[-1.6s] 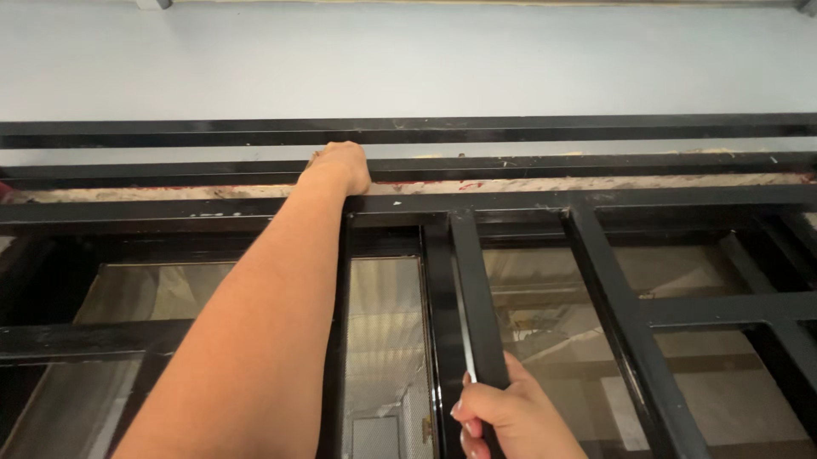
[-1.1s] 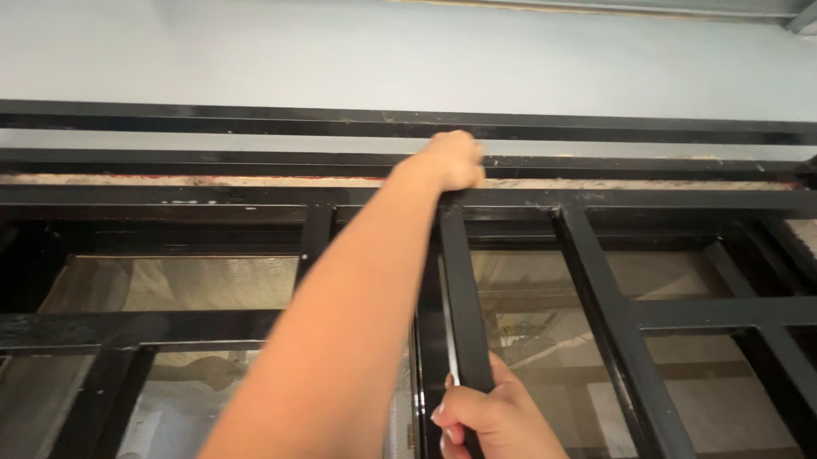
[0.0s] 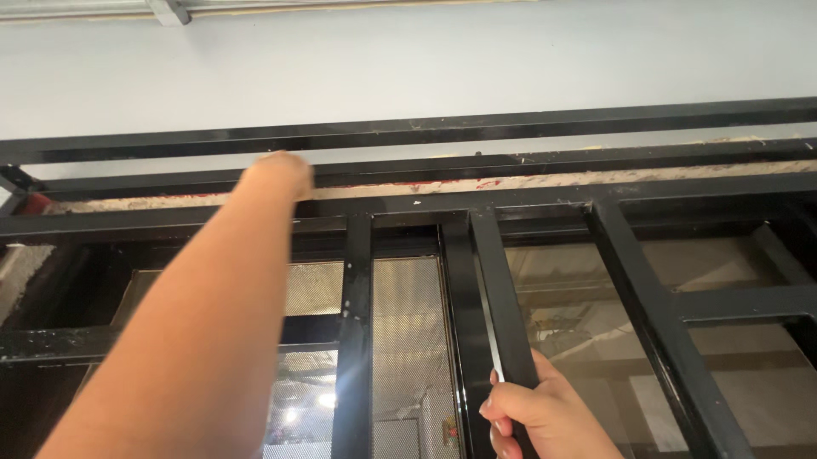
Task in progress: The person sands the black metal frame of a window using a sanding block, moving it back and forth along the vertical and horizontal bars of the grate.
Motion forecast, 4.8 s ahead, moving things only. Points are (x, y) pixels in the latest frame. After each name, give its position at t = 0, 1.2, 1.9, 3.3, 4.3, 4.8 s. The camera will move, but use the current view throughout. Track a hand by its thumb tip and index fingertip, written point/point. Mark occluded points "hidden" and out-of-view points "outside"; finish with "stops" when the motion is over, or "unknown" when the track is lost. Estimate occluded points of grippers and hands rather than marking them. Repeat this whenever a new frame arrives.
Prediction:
tan sandpaper piece: (306, 182) (454, 161) (386, 241) (403, 286) (402, 121) (480, 159)
left hand: (302, 190)/(303, 184) (455, 159)/(435, 133) (373, 237)/(375, 213) (405, 289)/(374, 252) (388, 163)/(396, 104) (477, 161)/(471, 157)
right hand: (488, 395)/(493, 379) (488, 396)/(497, 381) (485, 403)/(501, 393) (576, 355)/(604, 313) (600, 289)/(647, 297) (627, 283)/(688, 324)

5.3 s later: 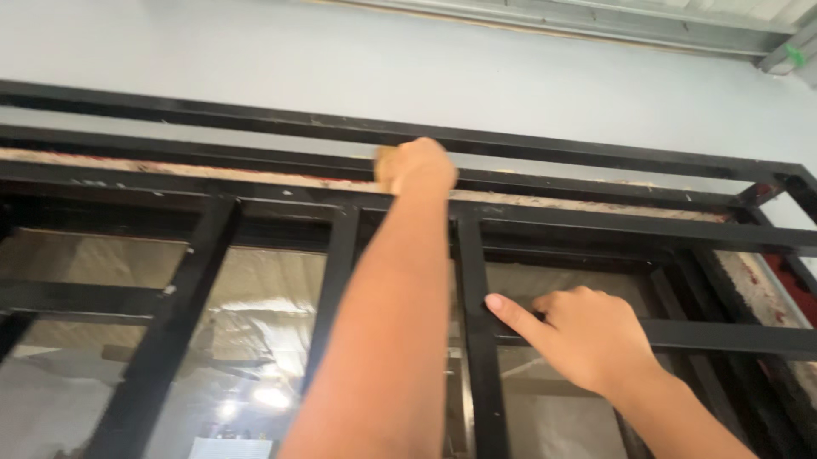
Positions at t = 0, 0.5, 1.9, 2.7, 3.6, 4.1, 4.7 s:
tan sandpaper piece: (386, 167) (534, 186) (444, 181) (456, 203) (367, 220) (420, 209) (553, 214)
left hand: (432, 168)/(422, 171) (535, 181)/(518, 181) (434, 175)/(430, 177) (443, 187)/(433, 186) (374, 256)/(374, 184) (402, 215)/(417, 220) (562, 233)/(569, 200)
right hand: (495, 303)/(559, 353) (496, 309)/(554, 357) (507, 321)/(558, 358) (511, 318)/(563, 361) (511, 319)/(568, 371) (518, 321)/(573, 369) (531, 321)/(575, 364)

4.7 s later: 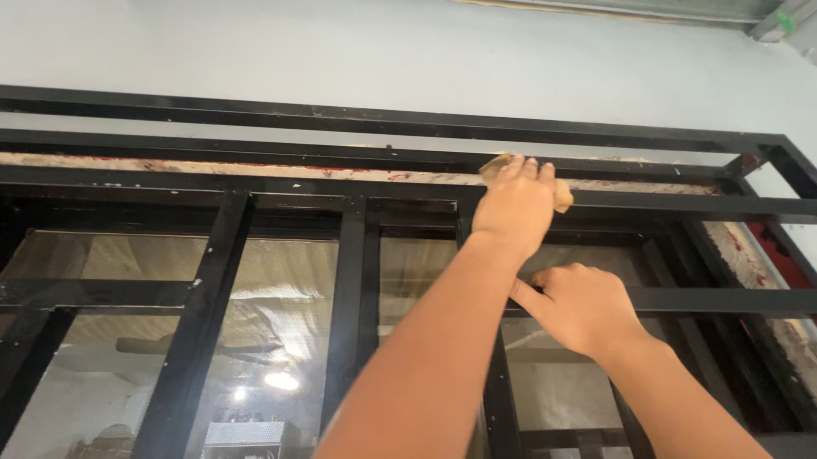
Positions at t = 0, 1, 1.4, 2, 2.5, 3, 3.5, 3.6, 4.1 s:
tan sandpaper piece: (526, 181) (455, 182) (450, 194) (382, 255) (272, 392) outside hidden hidden hidden
left hand: (536, 199)/(541, 166) (454, 238)/(478, 197) (444, 257)/(467, 220) (367, 329)/(396, 295) outside outside unknown
right hand: (505, 283)/(550, 320) (510, 274)/(559, 314) (506, 267)/(556, 308) (501, 263)/(533, 274) (292, 400)/(308, 335) outside unknown

